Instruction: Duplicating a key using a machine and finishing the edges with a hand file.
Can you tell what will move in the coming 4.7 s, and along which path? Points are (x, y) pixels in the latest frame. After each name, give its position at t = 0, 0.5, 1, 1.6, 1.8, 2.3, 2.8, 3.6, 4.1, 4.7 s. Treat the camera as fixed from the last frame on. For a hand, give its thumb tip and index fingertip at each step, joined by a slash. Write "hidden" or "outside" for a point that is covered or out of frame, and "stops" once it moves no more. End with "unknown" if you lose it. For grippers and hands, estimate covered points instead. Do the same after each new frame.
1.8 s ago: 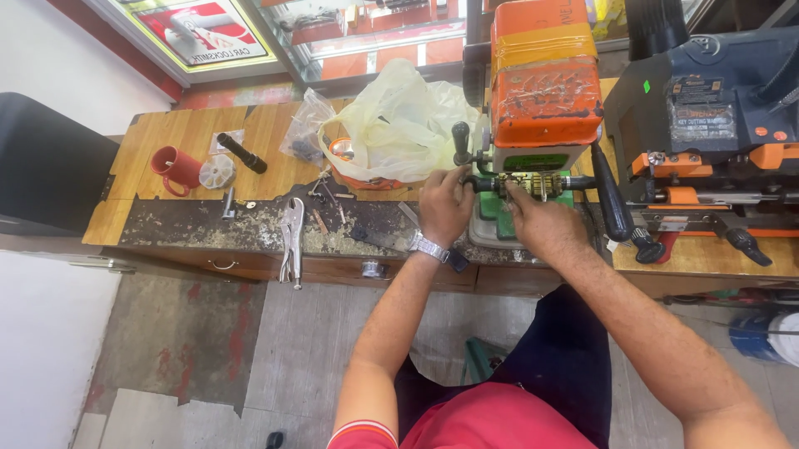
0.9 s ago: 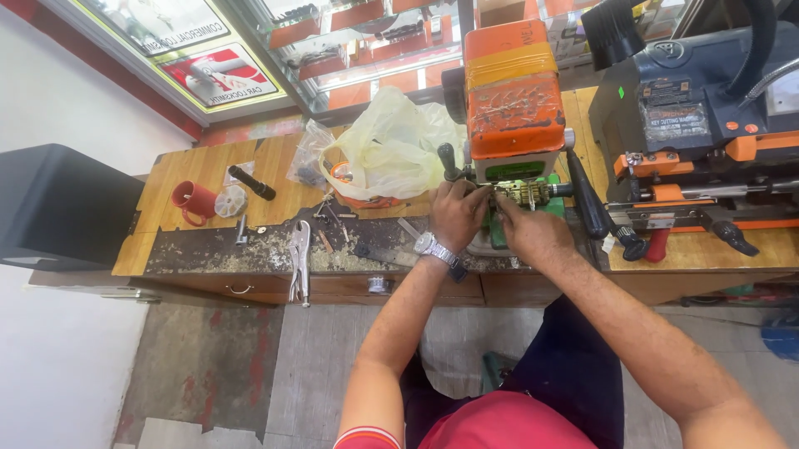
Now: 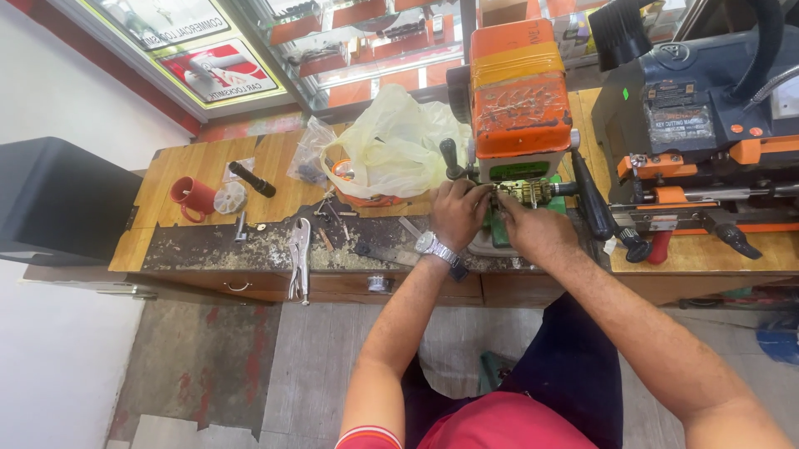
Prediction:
left hand: (486, 193)/(488, 188) (468, 190)/(463, 178) (457, 198)/(454, 195) (457, 198)/(455, 194) (454, 194)/(450, 201) (457, 191)/(458, 214) (456, 189)/(457, 214) (460, 189)/(463, 218) (462, 207)/(458, 197) (462, 207)/(455, 200)

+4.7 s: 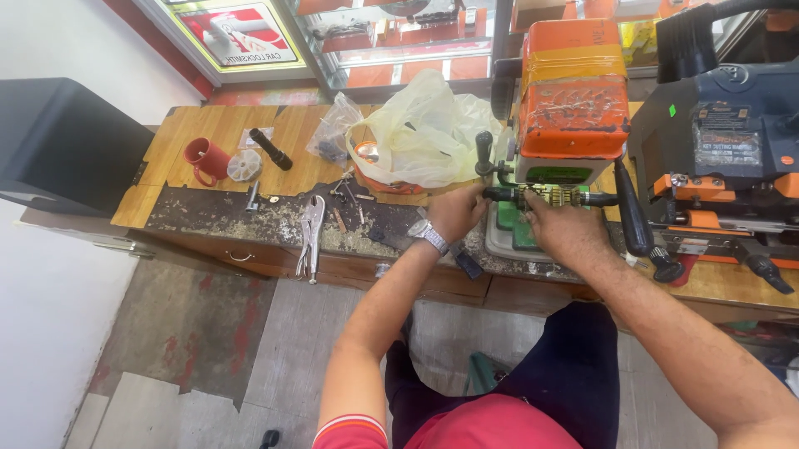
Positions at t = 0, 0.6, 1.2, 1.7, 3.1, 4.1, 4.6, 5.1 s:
left hand: (489, 204)/(482, 196) (489, 177)/(487, 205) (493, 175)/(482, 202) (493, 179)/(488, 196) (492, 186)/(497, 204) (495, 191)/(497, 217) (462, 234)/(446, 223) (504, 131)/(504, 102)
right hand: (533, 221)/(530, 203) (531, 220)/(528, 205) (530, 217)/(527, 204) (529, 218)/(528, 206) (525, 226)/(523, 203) (529, 228)/(529, 201) (557, 382)/(549, 369) (564, 379)/(555, 369)

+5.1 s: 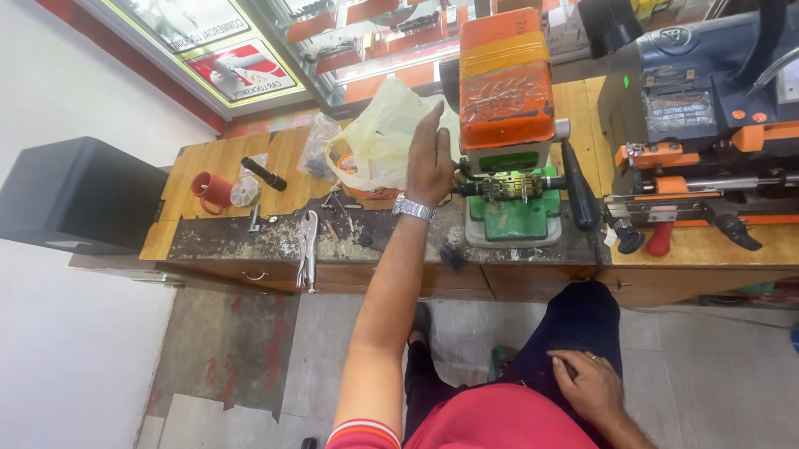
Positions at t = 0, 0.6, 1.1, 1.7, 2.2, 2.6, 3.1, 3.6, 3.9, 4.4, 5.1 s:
green sliding carriage with key vise: (514, 207) (514, 207) (514, 207) (514, 207) (514, 207) (514, 207) (514, 207) (514, 207) (514, 207) (514, 207) (498, 202)
right hand: (557, 362)/(549, 353) (557, 360)/(550, 353) (555, 359)/(548, 352) (547, 340)/(545, 334) (541, 337)/(541, 338) (542, 356)/(542, 354) (544, 335)/(545, 334) (536, 347)/(539, 347) (544, 344)/(546, 343) (495, 213)/(507, 212) (498, 181)/(507, 180)

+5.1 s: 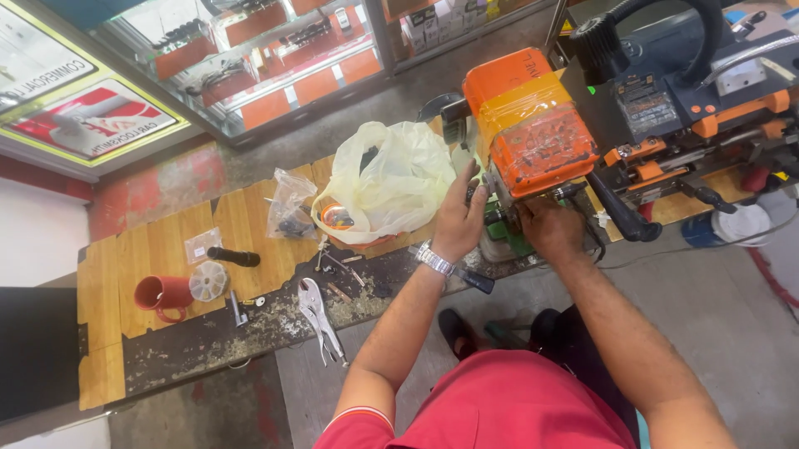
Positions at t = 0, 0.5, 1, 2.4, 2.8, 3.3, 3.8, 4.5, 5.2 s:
green sliding carriage with key vise: (517, 222) (514, 229) (513, 230) (530, 221) (530, 221) (531, 210) (535, 207) stops
left hand: (482, 187)/(473, 159) (484, 187)/(476, 158) (483, 187)/(475, 158) (496, 281)/(492, 274) (494, 221)/(492, 216) (504, 211)/(500, 208) stops
right hand: (517, 206)/(523, 202) (521, 206)/(524, 206) (518, 207)/(520, 205) (508, 278)/(505, 269) (526, 242)/(528, 227) (523, 224)/(524, 206) (525, 226)/(529, 203) (519, 234)/(526, 198) (520, 236)/(522, 204)

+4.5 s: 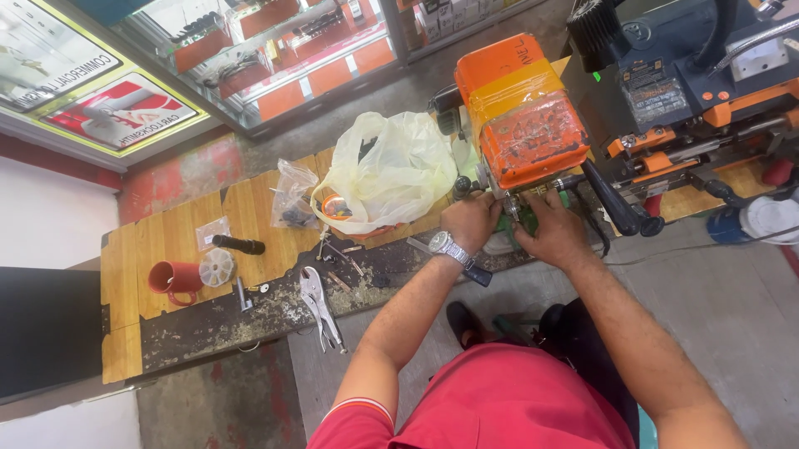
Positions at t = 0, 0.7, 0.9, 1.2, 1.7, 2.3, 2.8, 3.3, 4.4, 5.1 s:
left hand: (500, 203)/(496, 204) (499, 203)/(495, 202) (499, 204)/(494, 203) (500, 204)/(496, 201) (497, 206)/(497, 202) (465, 214)/(441, 201) (470, 187)/(463, 164) (471, 185)/(465, 161) (473, 219)/(462, 212) (478, 217)/(471, 216)
right hand: (515, 229)/(523, 192) (515, 230)/(518, 198) (513, 230)/(516, 199) (518, 232)/(518, 203) (517, 233)/(519, 202) (531, 243)/(536, 221) (520, 227)/(529, 209) (522, 229)/(527, 210) (527, 244)/(519, 213) (532, 248)/(515, 215)

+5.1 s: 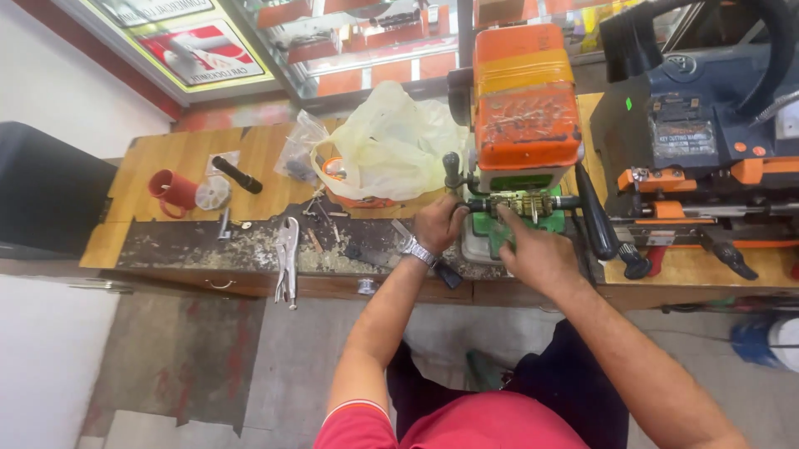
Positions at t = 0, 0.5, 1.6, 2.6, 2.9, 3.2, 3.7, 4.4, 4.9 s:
left hand: (466, 208)/(462, 208) (455, 193)/(463, 221) (464, 198)/(473, 214) (465, 205)/(463, 204) (468, 205)/(463, 195) (469, 203)/(463, 205) (445, 187)/(450, 218) (467, 197)/(458, 215) (477, 204)/(467, 217)
right hand: (507, 249)/(501, 211) (506, 245)/(499, 208) (511, 245)/(505, 207) (506, 241)/(499, 206) (508, 238)/(499, 205) (509, 239)/(503, 207) (465, 236)/(468, 227) (447, 190)/(430, 210) (441, 192)/(430, 207)

